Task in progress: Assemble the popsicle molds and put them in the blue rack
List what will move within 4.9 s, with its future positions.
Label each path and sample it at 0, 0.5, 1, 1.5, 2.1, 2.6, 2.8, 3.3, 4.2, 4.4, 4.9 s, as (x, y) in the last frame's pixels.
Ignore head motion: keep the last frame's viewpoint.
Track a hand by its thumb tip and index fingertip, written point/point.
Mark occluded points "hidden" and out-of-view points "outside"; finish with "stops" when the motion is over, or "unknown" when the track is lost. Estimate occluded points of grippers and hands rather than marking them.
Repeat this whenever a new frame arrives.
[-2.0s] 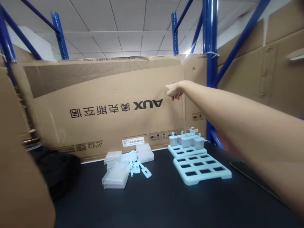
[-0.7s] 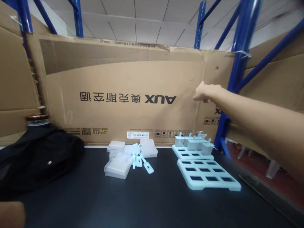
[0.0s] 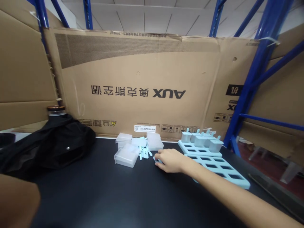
translucent popsicle mold cup: (128, 153) (129, 153) (142, 146) (164, 159) (164, 165) (163, 167) (163, 167) (163, 166) (142, 150) (152, 166) (154, 183)
light blue slotted mold lid: (157, 160) (164, 167) (164, 174) (164, 174) (166, 176) (165, 177) (166, 178) (166, 177) (146, 143) (156, 158) (164, 184)
right hand: (157, 164)/(159, 162) (168, 168)/(166, 168) (164, 147)/(159, 137) (164, 162)/(159, 154) (165, 165)/(163, 163) (164, 168)/(164, 165) (164, 168)/(164, 166) (178, 142)/(172, 136) (157, 160)/(155, 156) (162, 159)/(158, 155) (151, 152)/(149, 150)

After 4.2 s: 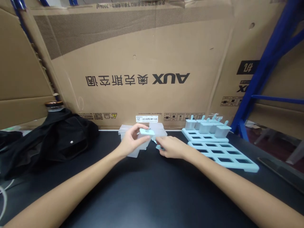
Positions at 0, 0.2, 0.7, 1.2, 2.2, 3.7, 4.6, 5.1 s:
translucent popsicle mold cup: (144, 141) (156, 155) (160, 171) (155, 163) (165, 147) (190, 127) (194, 126) (193, 127)
light blue slotted mold lid: (147, 132) (159, 147) (168, 173) (164, 163) (157, 143) (195, 121) (194, 121) (193, 122)
light blue popsicle stick: hidden hidden hidden hidden (165, 128) (202, 120) (197, 119) (195, 119)
left hand: (150, 138)/(148, 130) (160, 152)/(157, 145) (164, 178)/(170, 172) (161, 170)/(166, 160) (163, 150)/(162, 142) (170, 159)/(170, 149) (154, 136)/(155, 131) (155, 137)/(152, 132)
right hand: (161, 150)/(159, 145) (166, 148)/(162, 144) (155, 142)/(153, 140) (155, 143)/(152, 138) (165, 130)/(164, 133) (197, 125)/(190, 124) (196, 126)/(199, 123) (164, 137)/(163, 131)

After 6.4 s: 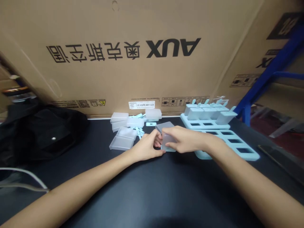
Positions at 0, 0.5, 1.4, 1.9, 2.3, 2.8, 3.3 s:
translucent popsicle mold cup: (168, 139) (164, 134) (183, 167) (180, 163) (160, 153) (166, 153) (164, 153)
light blue slotted mold lid: (168, 149) (162, 145) (172, 174) (176, 165) (165, 149) (163, 142) (164, 142)
light blue popsicle stick: hidden hidden hidden hidden (145, 123) (168, 132) (167, 137)
left hand: (166, 153)/(162, 141) (164, 146)/(160, 140) (176, 182)/(186, 182) (169, 172)/(177, 177) (165, 156)/(167, 152) (168, 149)/(156, 140) (170, 151)/(160, 139)
right hand: (170, 146)/(165, 143) (163, 118)/(159, 124) (139, 135)/(142, 130) (142, 134)/(143, 131) (152, 129)/(149, 127) (167, 139)/(165, 133) (167, 142)/(166, 139)

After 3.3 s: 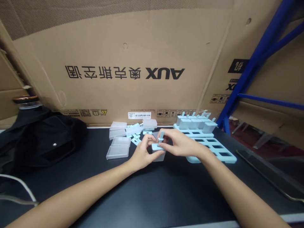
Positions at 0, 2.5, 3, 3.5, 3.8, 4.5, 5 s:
translucent popsicle mold cup: (159, 155) (206, 127) (204, 128) (208, 128) stops
light blue slotted mold lid: (158, 146) (207, 122) (204, 121) (210, 124) stops
light blue popsicle stick: (161, 137) hidden hidden (213, 120) stops
translucent popsicle mold cup: (156, 136) (156, 136) (156, 136) (160, 138) (164, 143) (163, 145) (161, 150)
light blue slotted mold lid: (136, 141) (136, 141) (136, 141) (136, 141) (142, 144) (160, 154) (161, 156)
right hand: (161, 144)/(161, 142) (200, 123)/(203, 122) (195, 121)/(201, 121) (164, 143)/(162, 137) (167, 147)/(166, 143) (166, 146)/(160, 139) (163, 150)/(163, 148)

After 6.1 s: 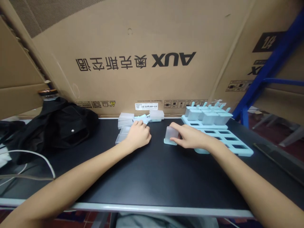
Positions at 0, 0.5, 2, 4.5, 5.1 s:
translucent popsicle mold cup: (171, 134) (176, 132) (178, 130) (208, 119) (208, 120)
light blue slotted mold lid: (170, 142) (174, 140) (168, 129) (206, 113) hidden
light blue popsicle stick: hidden (167, 140) (153, 126) (205, 108) hidden
left hand: (150, 133)/(147, 134) (171, 158)/(170, 156) (155, 124)/(147, 128) unknown
right hand: (172, 139)/(172, 134) (176, 136)/(172, 126) (177, 133)/(174, 125) (205, 116)/(207, 118) (203, 119)/(203, 120)

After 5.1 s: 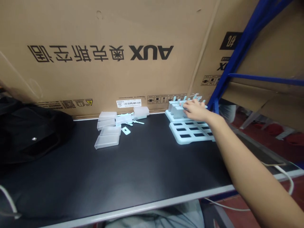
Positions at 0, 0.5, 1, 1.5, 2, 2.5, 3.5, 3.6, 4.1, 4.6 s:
light blue slotted mold lid: (126, 130) (126, 130) (126, 130) (132, 130) (141, 133) (146, 132) (145, 138) (145, 138) (146, 138) (147, 141)
translucent popsicle mold cup: (107, 141) (107, 141) (107, 141) (107, 141) (107, 141) (119, 145) (145, 130) (145, 130) (144, 131) (147, 134)
light blue popsicle stick: (139, 122) (139, 122) (139, 122) (139, 122) (146, 123) (145, 123) hidden hidden hidden hidden
right hand: (184, 111)/(183, 112) (184, 114)/(181, 109) (184, 114)/(181, 108) (165, 115)/(160, 112) (150, 126)/(153, 128) (147, 136)/(151, 135) (145, 132)/(136, 120) (145, 132)/(135, 120) (144, 133)/(132, 122) (149, 140)/(135, 126)

